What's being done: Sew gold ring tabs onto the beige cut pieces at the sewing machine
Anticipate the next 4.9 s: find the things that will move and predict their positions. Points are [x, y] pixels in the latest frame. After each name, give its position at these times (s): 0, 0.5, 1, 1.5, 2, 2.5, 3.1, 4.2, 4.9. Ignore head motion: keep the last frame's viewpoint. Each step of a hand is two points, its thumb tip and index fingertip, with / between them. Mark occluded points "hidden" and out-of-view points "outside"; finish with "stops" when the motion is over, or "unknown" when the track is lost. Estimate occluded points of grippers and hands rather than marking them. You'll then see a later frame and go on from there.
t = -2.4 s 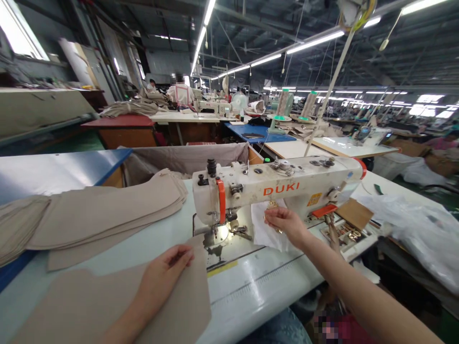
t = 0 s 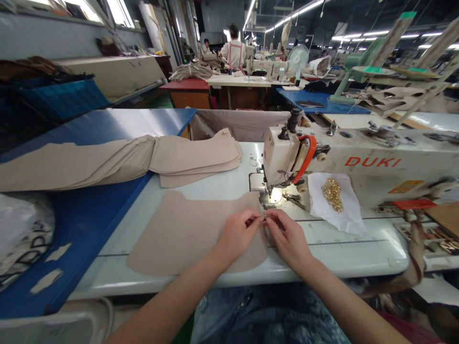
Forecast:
beige cut piece: [194, 232] [194, 232] [194, 232] [194, 232] [194, 232] [194, 232] [194, 232] [202, 245] [202, 240]
gold ring: [264, 219] [264, 219] [266, 224] [259, 236] [266, 231] [264, 234] [258, 230] [258, 208] hidden
small beige fabric tab: [262, 220] [263, 221] [260, 225] [258, 238] [267, 233] [266, 235] [263, 231] [260, 208] [261, 206]
left hand: [263, 220]/[264, 226] [263, 217]/[261, 220] [267, 223]/[263, 224] [257, 239]/[254, 238] [266, 235]/[258, 232] [264, 235]/[262, 235] [253, 226]/[255, 220] [259, 210]/[259, 215] [257, 209]/[260, 214]
right hand: [269, 220]/[263, 218] [265, 220]/[267, 222] [265, 220]/[268, 222] [261, 243]/[264, 241] [269, 231]/[271, 238] [268, 237]/[267, 236] [273, 234]/[269, 237] [260, 212]/[258, 216] [275, 249]/[268, 243]

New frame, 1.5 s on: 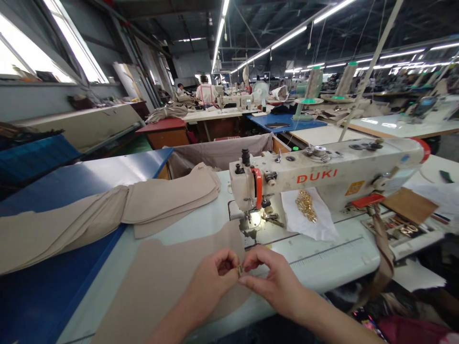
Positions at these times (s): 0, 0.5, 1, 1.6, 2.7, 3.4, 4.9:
beige cut piece: [169, 285] [169, 285] [169, 285] [169, 285] [184, 297] [185, 290] [190, 285]
gold ring: [240, 270] [246, 263] [244, 267] [241, 263] [239, 238] hidden hidden
small beige fabric tab: [240, 272] [247, 265] [245, 268] [246, 262] [242, 237] [242, 236] [243, 233]
left hand: [238, 274]/[236, 273] [245, 268]/[238, 266] [243, 268]/[242, 268] [235, 260]/[237, 252] [240, 240]/[243, 246] [239, 240]/[244, 244] [242, 238]/[245, 242]
right hand: [241, 278]/[245, 274] [249, 262]/[252, 269] [247, 269]/[247, 268] [256, 263]/[252, 268] [245, 240]/[243, 246] [262, 279]/[255, 274] [247, 269]/[247, 270]

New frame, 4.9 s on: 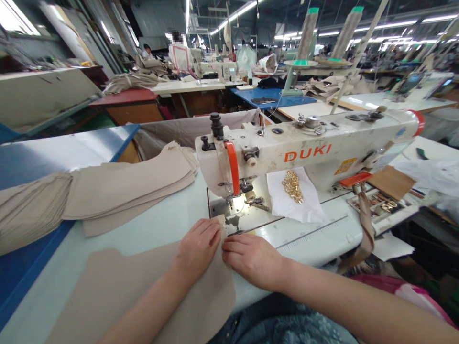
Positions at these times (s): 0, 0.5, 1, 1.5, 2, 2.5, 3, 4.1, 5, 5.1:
beige cut piece: [147, 296] [147, 296] [147, 299] [153, 288] [171, 256] [172, 250] [168, 262] [165, 259] [159, 264] [155, 273]
small beige fabric tab: [221, 223] [221, 222] [221, 223] [225, 220] [230, 206] [230, 207] [230, 208] [230, 208] [228, 209] [227, 214]
left hand: [220, 229]/[224, 233] [220, 230]/[223, 233] [219, 231]/[224, 232] [224, 226]/[228, 229] [230, 208]/[233, 211] [228, 205]/[230, 208] [228, 207]/[232, 208] [228, 214]/[232, 210] [226, 218]/[229, 211] [224, 225]/[228, 217]
right hand: [225, 262]/[226, 262] [225, 263]/[225, 262] [224, 246]/[222, 243] [228, 241]/[227, 239] [233, 224]/[233, 222] [232, 219]/[233, 219] [234, 224]/[232, 221] [232, 226]/[232, 224] [232, 231]/[231, 230] [230, 239]/[229, 237]

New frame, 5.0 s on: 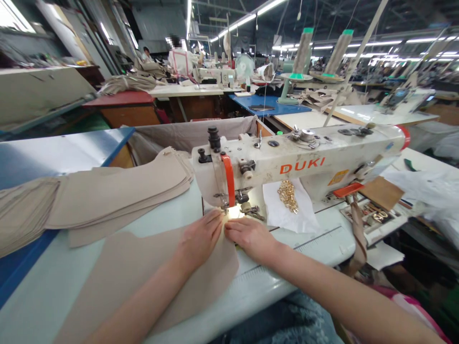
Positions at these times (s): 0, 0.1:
beige cut piece: [151, 279] [146, 289]

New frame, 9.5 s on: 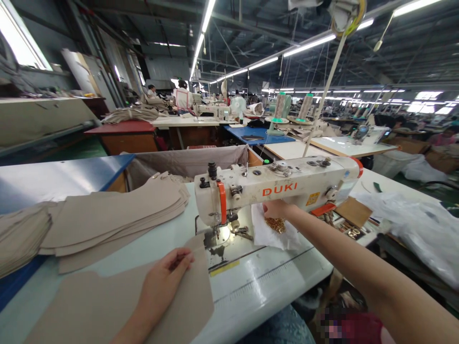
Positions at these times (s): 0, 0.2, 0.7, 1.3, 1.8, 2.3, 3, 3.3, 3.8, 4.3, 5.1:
gold ring: hidden hidden hidden [268, 207] [250, 254] [224, 277] [219, 278] [214, 282] [207, 296] [206, 298] [202, 299]
small beige fabric tab: [191, 254] [192, 253] [192, 254] [192, 254] [206, 271] [213, 277] [211, 282] [209, 285] [200, 301] [203, 304] [205, 299]
left hand: [191, 254]/[191, 257] [192, 254]/[191, 256] [192, 255]/[191, 256] [191, 254]/[192, 256] [204, 272]/[207, 274] [205, 282]/[213, 282] [206, 284]/[208, 292] [207, 290]/[208, 295] [199, 287]/[205, 296] [209, 302]/[203, 304] [206, 302]/[198, 309]
right hand: [262, 214]/[262, 208] [265, 215]/[265, 211] [265, 214]/[265, 208] [267, 210]/[267, 212] [256, 256]/[253, 261] [224, 279]/[227, 271] [217, 281]/[220, 277] [214, 287]/[216, 278] [206, 297]/[211, 291] [204, 301]/[209, 300] [211, 301]/[209, 309]

